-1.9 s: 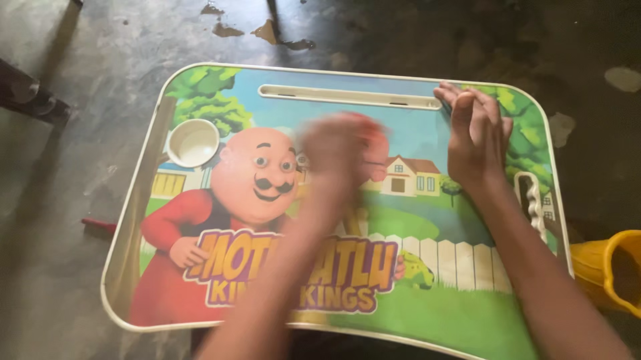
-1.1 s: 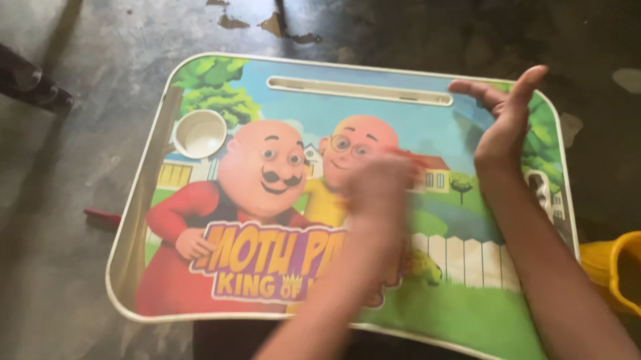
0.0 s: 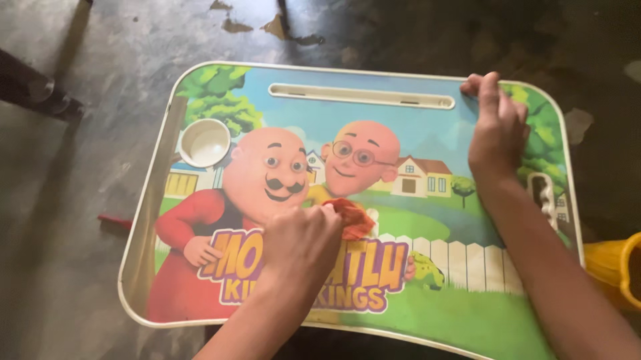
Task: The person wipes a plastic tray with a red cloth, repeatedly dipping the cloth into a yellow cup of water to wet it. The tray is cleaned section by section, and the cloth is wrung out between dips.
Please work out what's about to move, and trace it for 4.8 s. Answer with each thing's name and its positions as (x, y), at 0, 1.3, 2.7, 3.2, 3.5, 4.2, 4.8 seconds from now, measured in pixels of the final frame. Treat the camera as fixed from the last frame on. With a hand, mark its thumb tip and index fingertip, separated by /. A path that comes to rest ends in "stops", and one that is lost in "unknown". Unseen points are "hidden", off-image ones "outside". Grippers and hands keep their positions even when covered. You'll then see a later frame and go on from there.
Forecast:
red cloth: (348, 218) (374, 136) (340, 190) (333, 211) (359, 89) (336, 98) (346, 133)
left hand: (344, 214)/(328, 219) (368, 175)/(349, 163) (329, 182)/(328, 161) (323, 240)/(325, 212) (363, 137)/(361, 117) (356, 117)/(354, 124) (351, 143)/(347, 152)
right hand: (502, 76)/(469, 87) (512, 72)/(509, 62) (465, 93)/(469, 91) (456, 96)/(461, 100) (457, 97)/(462, 101) (486, 85)/(474, 93) (471, 93)/(467, 101)

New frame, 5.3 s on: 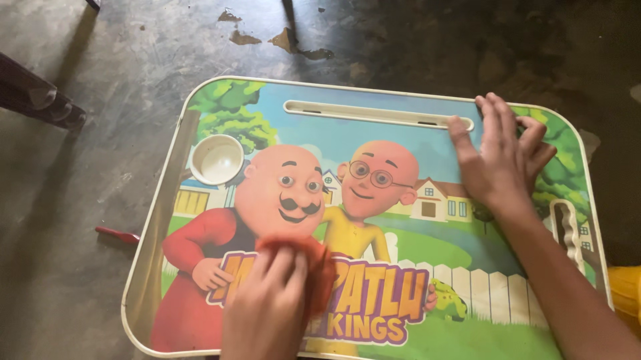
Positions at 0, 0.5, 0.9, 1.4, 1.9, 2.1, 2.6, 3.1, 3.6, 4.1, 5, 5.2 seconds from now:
red cloth: (303, 263) (266, 255) (262, 133) (244, 121) (494, 95) (482, 161) (547, 115) (546, 141) (531, 108) (544, 151) (500, 139) (484, 88)
cartoon-printed plastic tray: (367, 220) (375, 214) (377, 226) (358, 227) (328, 226) (334, 224) (332, 215) (341, 206) (347, 202) (357, 204) stops
left hand: (301, 272)/(300, 244) (276, 248)/(263, 227) (270, 148)/(265, 139) (255, 130)/(249, 120) (502, 120)/(492, 117) (478, 176)/(474, 160) (553, 140)/(545, 134) (551, 167)/(556, 154) (517, 162)/(525, 147) (539, 172)/(544, 156) (508, 161)/(511, 134) (500, 144)/(499, 121)
right hand: (452, 129)/(485, 103) (438, 132)/(479, 102) (462, 126)/(480, 109) (576, 121)/(532, 104) (549, 121)/(523, 140) (550, 121)/(510, 138) (581, 111)/(523, 109) outside/(524, 101) outside/(527, 100) outside/(539, 98) outside/(526, 103) outside/(524, 104)

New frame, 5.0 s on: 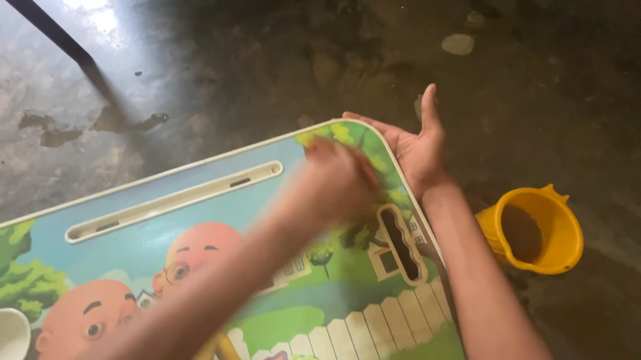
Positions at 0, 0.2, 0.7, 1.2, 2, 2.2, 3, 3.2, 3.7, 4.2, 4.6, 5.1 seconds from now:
red cloth: (340, 158) (301, 116) (402, 191) (342, 120) (424, 237) (413, 202) (384, 190) (418, 252) (291, 178) (245, 198) (278, 336) (258, 296)
left hand: (356, 177)/(348, 150) (342, 165)/(331, 142) (375, 193)/(370, 175) (363, 170)/(357, 156) (420, 283)/(423, 258) (418, 254)/(416, 229) (402, 241)/(406, 221) (411, 291)/(416, 272) (316, 218)/(315, 207) (278, 224)/(275, 224) (306, 343)/(300, 327) (288, 310)/(287, 291)
right hand: (438, 89)/(342, 119) (434, 90)/(342, 120) (442, 84)/(339, 114) (450, 88)/(341, 116) (366, 118)/(342, 123) (366, 118)/(341, 123) (366, 120)/(341, 127) (366, 119)/(342, 128) (366, 120)/(345, 131) (363, 118)/(343, 130) stops

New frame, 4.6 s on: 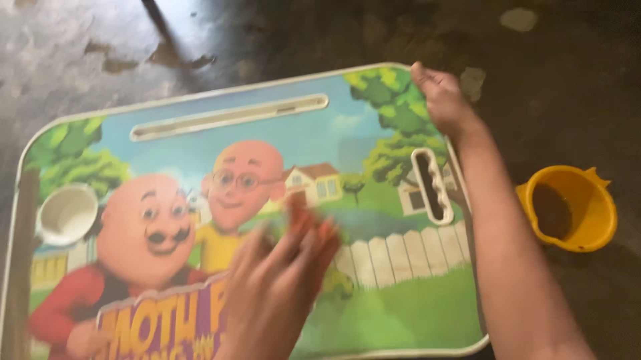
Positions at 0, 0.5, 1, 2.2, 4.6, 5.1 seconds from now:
red cloth: (312, 235) (301, 197) (429, 225) (396, 254) (329, 205) (333, 197)
cartoon-printed plastic tray: (240, 220) (236, 219) (235, 220) (268, 201) hidden hidden
left hand: (335, 246)/(332, 231) (324, 215)/(327, 199) (429, 254)/(428, 227) (413, 263)/(405, 283) (320, 225)/(313, 227) (330, 209)/(316, 214)
right hand: (414, 66)/(393, 79) (416, 64)/(394, 80) (417, 68)/(397, 84) (418, 66)/(407, 83) unknown

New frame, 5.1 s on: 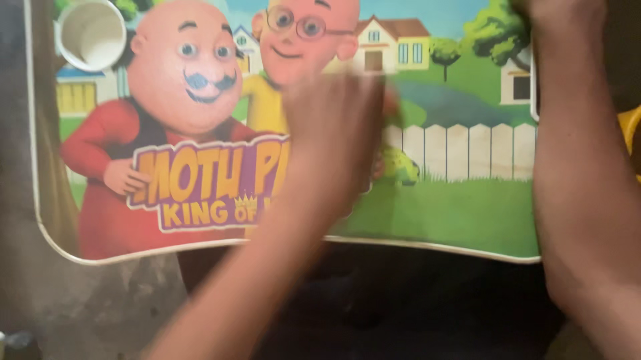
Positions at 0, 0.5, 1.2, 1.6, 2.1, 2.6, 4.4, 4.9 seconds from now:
red cloth: (386, 102) (329, 206) (361, 228) (324, 219) (306, 257) (322, 195) (335, 183) (307, 170)
cartoon-printed plastic tray: hidden (278, 104) (281, 97) (263, 120) (260, 114) (259, 109) (262, 103) (264, 105)
left hand: (377, 117)/(358, 121) (342, 185)/(327, 189) (341, 221)/(330, 241) (282, 217)/(300, 182) (97, 40)/outside (114, 34)/(58, 2) (133, 38)/outside unknown

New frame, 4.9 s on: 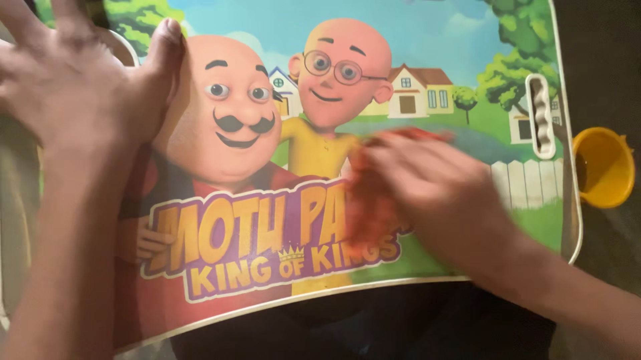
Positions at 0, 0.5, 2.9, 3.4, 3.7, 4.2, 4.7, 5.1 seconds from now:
red cloth: (376, 195) (379, 215) (326, 290) (242, 286) (270, 282) (439, 207) (461, 169) (514, 203)
cartoon-printed plastic tray: (295, 124) (300, 126) hidden hidden hidden (270, 130) (270, 130) (277, 125)
right hand: (386, 191)/(374, 160) (364, 221)/(355, 187) (346, 294)/(315, 264) (278, 286)/(261, 258) (297, 279)/(281, 255) (444, 203)/(441, 177) (459, 170)/(458, 158) (507, 186)/(501, 176)

